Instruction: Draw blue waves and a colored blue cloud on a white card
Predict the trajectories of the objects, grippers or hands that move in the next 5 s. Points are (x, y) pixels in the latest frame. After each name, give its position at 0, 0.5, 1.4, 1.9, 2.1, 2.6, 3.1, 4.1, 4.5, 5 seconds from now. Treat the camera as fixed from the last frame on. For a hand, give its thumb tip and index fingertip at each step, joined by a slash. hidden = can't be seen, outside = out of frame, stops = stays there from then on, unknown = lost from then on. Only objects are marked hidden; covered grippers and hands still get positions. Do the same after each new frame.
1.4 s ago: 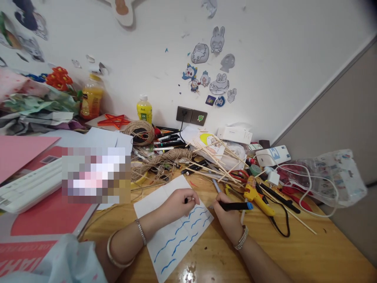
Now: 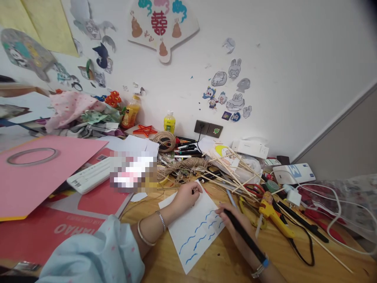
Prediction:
white card with blue waves: (193, 226) (198, 226) (198, 219) stops
black marker with blue end: (243, 234) (232, 233) (233, 252) (231, 254) (231, 253) (233, 252) (233, 254) (234, 258) (234, 262) (234, 263)
black cap of blue marker: (194, 191) (197, 203) hidden hidden hidden hidden hidden hidden hidden hidden
left hand: (196, 193)/(202, 194) (198, 202)/(205, 206) (197, 201)/(199, 204) stops
right hand: (222, 212)/(218, 207) (218, 214)/(212, 205) (208, 237)/(209, 245) (207, 238)/(208, 245) (207, 238)/(209, 245) (207, 238)/(207, 244) (206, 240)/(208, 247) (203, 244)/(208, 253) (204, 246)/(208, 254) (200, 252)/(206, 260)

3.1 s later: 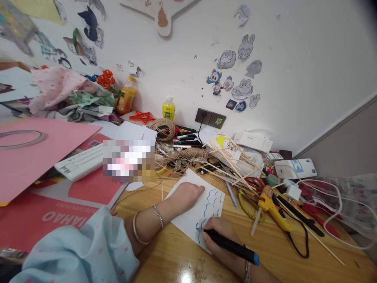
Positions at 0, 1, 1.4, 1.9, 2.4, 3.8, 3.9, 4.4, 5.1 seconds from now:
white card with blue waves: (196, 210) (196, 210) (196, 210) (196, 210) (196, 210) (198, 210) (198, 210) (204, 209) (204, 209)
black marker with blue end: (230, 245) (230, 250) (230, 254) (230, 255) (229, 254) (231, 211) (232, 210) (247, 218) (234, 211)
black cap of blue marker: hidden hidden hidden hidden hidden hidden hidden (201, 198) (209, 208)
left hand: (196, 192)/(197, 195) (196, 192)/(197, 196) (196, 192)/(197, 196) (196, 192)/(197, 196) (196, 192)/(197, 195) (181, 194)/(178, 189) (181, 192)/(179, 188) (196, 203)/(213, 181) (210, 211)/(213, 209)
right hand: (203, 231)/(204, 237) (200, 235)/(204, 243) (200, 237)/(204, 244) (196, 243)/(202, 250) (196, 244)/(202, 251) (227, 198)/(220, 190) (228, 197)/(221, 189) (228, 211)/(221, 201) (242, 212)/(216, 206)

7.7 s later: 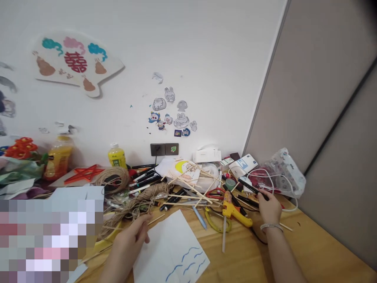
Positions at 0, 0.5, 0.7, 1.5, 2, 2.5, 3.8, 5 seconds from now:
black marker with blue end: (254, 189) (242, 193) stops
black marker with white end: hidden hidden hidden hidden hidden (246, 183) (185, 239) (191, 257)
black cap of white-ended marker: hidden hidden hidden hidden hidden (246, 173) (166, 241) (173, 260)
left hand: (147, 224)/(152, 220) (142, 220)/(148, 218) (138, 219)/(144, 218) (137, 222)/(144, 219) (136, 223)/(145, 220) (137, 222)/(146, 220) (167, 245)/(164, 236) (175, 273)/(163, 264)
right hand: (258, 194)/(256, 190) (249, 196)/(244, 194) (242, 200)/(241, 205) (239, 200)/(242, 210) (235, 200)/(237, 207) (244, 190)/(242, 191) (193, 229)/(201, 248) unknown

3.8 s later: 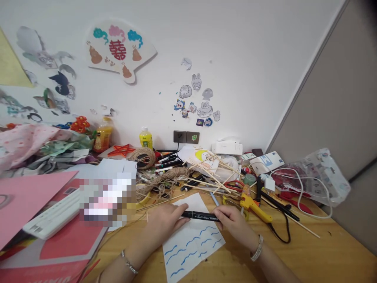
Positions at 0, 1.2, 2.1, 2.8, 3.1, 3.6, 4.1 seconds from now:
black marker with white end: (204, 216) (207, 232) hidden (244, 192) (243, 198) (245, 197) (241, 196)
black cap of white-ended marker: (187, 214) (192, 231) (164, 203) (167, 201) stops
left hand: (188, 216)/(185, 210) (193, 241)/(183, 231) (164, 208)/(162, 208) (161, 211)/(165, 210) (165, 213)/(167, 210) (169, 207)/(168, 206) (168, 215)/(169, 207)

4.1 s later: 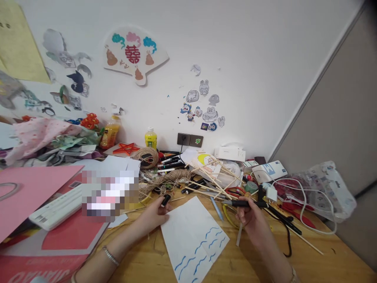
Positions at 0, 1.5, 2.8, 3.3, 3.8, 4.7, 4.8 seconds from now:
white card with blue waves: (194, 240) (185, 244) (191, 236) stops
black marker with white end: (243, 204) (237, 230) (221, 238) (219, 237) (217, 237) (194, 230) (201, 219)
black cap of white-ended marker: (166, 201) (172, 209) (198, 242) (197, 239) (197, 236) (182, 224) (189, 211)
left hand: (168, 217)/(169, 209) (171, 217)/(174, 215) (202, 246)/(192, 241) unknown
right hand: (247, 199)/(239, 200) (223, 221)/(218, 214) unknown

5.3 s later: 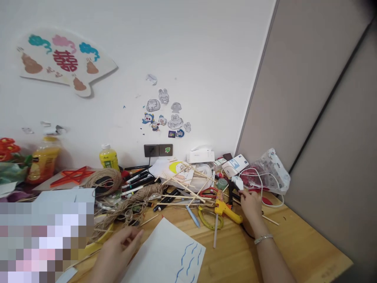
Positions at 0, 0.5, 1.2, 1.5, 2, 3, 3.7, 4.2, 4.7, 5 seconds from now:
black marker with blue end: (231, 193) (233, 190) (224, 189) (210, 210) (191, 237) (194, 273) (184, 215) (173, 238) (177, 233) (183, 225)
black cap of blue marker: hidden hidden (222, 173) (195, 187) (180, 204) (169, 280) hidden hidden hidden hidden
left hand: (145, 232)/(139, 244) (146, 234)/(138, 247) (145, 233)/(140, 249) (146, 234)/(143, 250) (155, 241)/(156, 249) outside (148, 250)/(146, 255) (151, 255)/(150, 252) (151, 254)/(148, 254) (150, 250)/(147, 249)
right hand: (244, 194)/(240, 191) (233, 191)/(230, 194) (226, 193)/(227, 190) (217, 214)/(209, 206) (200, 251)/(193, 232) outside (173, 214)/(169, 214) (154, 254)/(159, 250) (162, 242)/(166, 242) (165, 230)/(171, 235)

